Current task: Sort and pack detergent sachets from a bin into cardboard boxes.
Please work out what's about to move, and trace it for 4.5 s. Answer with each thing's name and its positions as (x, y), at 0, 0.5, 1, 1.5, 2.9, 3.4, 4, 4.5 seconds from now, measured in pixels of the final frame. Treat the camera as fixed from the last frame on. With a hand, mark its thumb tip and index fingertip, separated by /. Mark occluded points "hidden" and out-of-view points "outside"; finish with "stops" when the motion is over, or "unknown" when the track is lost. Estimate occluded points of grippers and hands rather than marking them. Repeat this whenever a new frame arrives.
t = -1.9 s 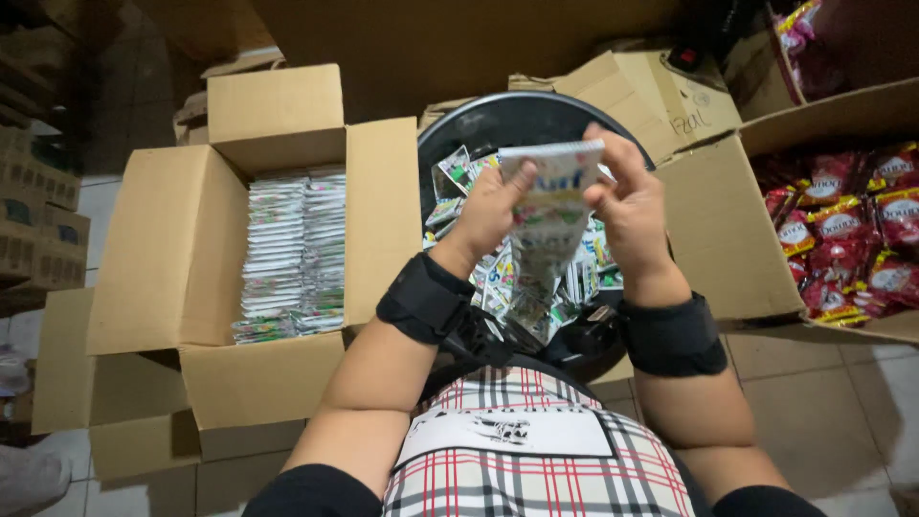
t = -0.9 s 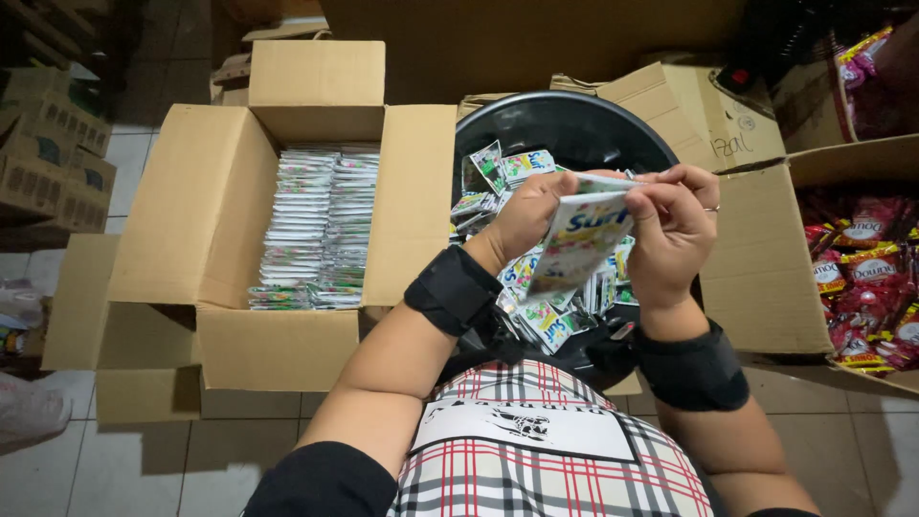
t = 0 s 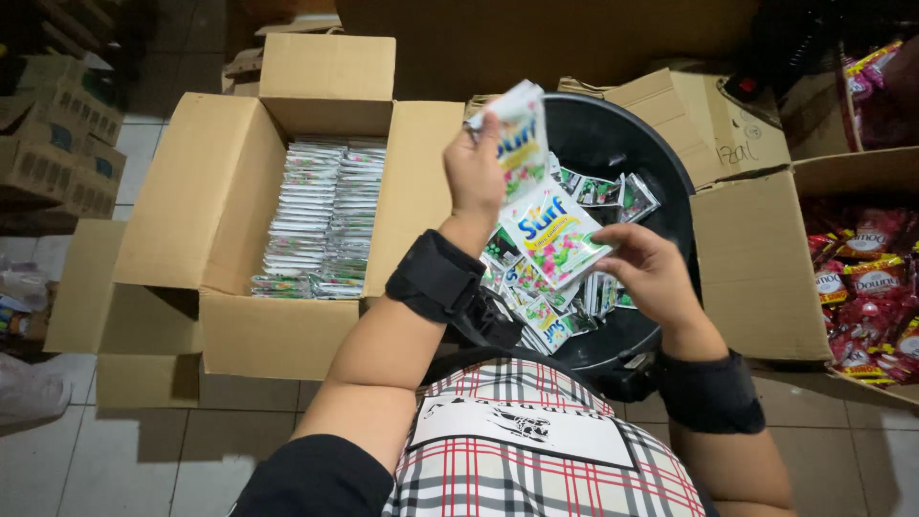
white Surf sachet strip: (534, 190) (602, 232) (579, 212) (363, 178) (186, 218) (204, 213) (244, 214) (320, 262)
left hand: (494, 115)/(505, 102) (580, 188)/(615, 190) (572, 193)/(534, 165) (356, 176)/(361, 152) (185, 227)/(181, 205) (213, 225)/(195, 206) (238, 233)/(231, 207) (305, 270)/(309, 262)
right hand: (596, 266)/(600, 228) (626, 203)/(641, 203) (575, 232)/(567, 197) (384, 167)/(374, 140) (338, 271)/(314, 280) (275, 257)/(253, 264) (324, 275)/(300, 282) (324, 260)/(296, 272)

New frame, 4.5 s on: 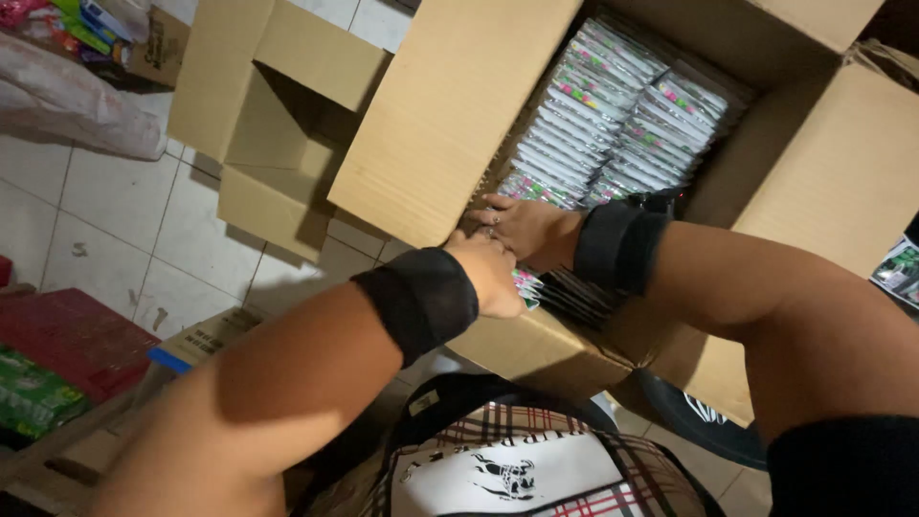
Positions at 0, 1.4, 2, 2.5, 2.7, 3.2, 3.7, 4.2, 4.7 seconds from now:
left hand: (512, 297)/(501, 259) (455, 306)/(468, 195) (457, 305)/(466, 198) (456, 306)/(465, 196) (459, 309)/(466, 197) (462, 307)/(471, 192) (479, 290)/(473, 184) (474, 282)/(468, 202) (411, 232)/(384, 184)
right hand: (517, 261)/(471, 248) (513, 261)/(462, 233) (541, 170)/(547, 169) (503, 235)/(472, 211) (527, 236)/(476, 196) (567, 72)/(611, 20) (552, 182)/(550, 169) (842, 157)/(852, 65) (742, 301)/(745, 286)

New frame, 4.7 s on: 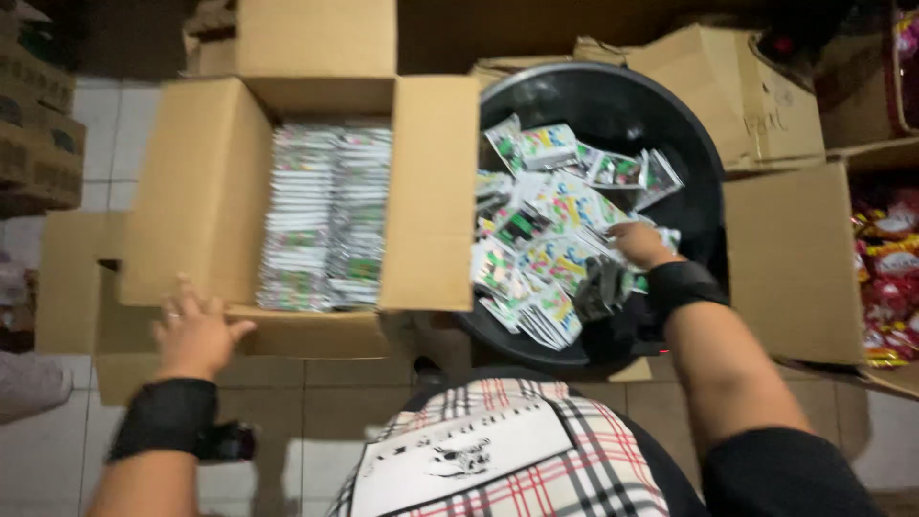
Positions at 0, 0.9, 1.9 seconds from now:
white Surf sachet strip: (610, 266) (646, 233) (649, 273)
left hand: (257, 321)/(224, 298) (607, 282)/(630, 206) (687, 239)/(643, 185)
right hand: (613, 243)/(609, 231) (686, 186)/(699, 155) (712, 261)/(726, 251)

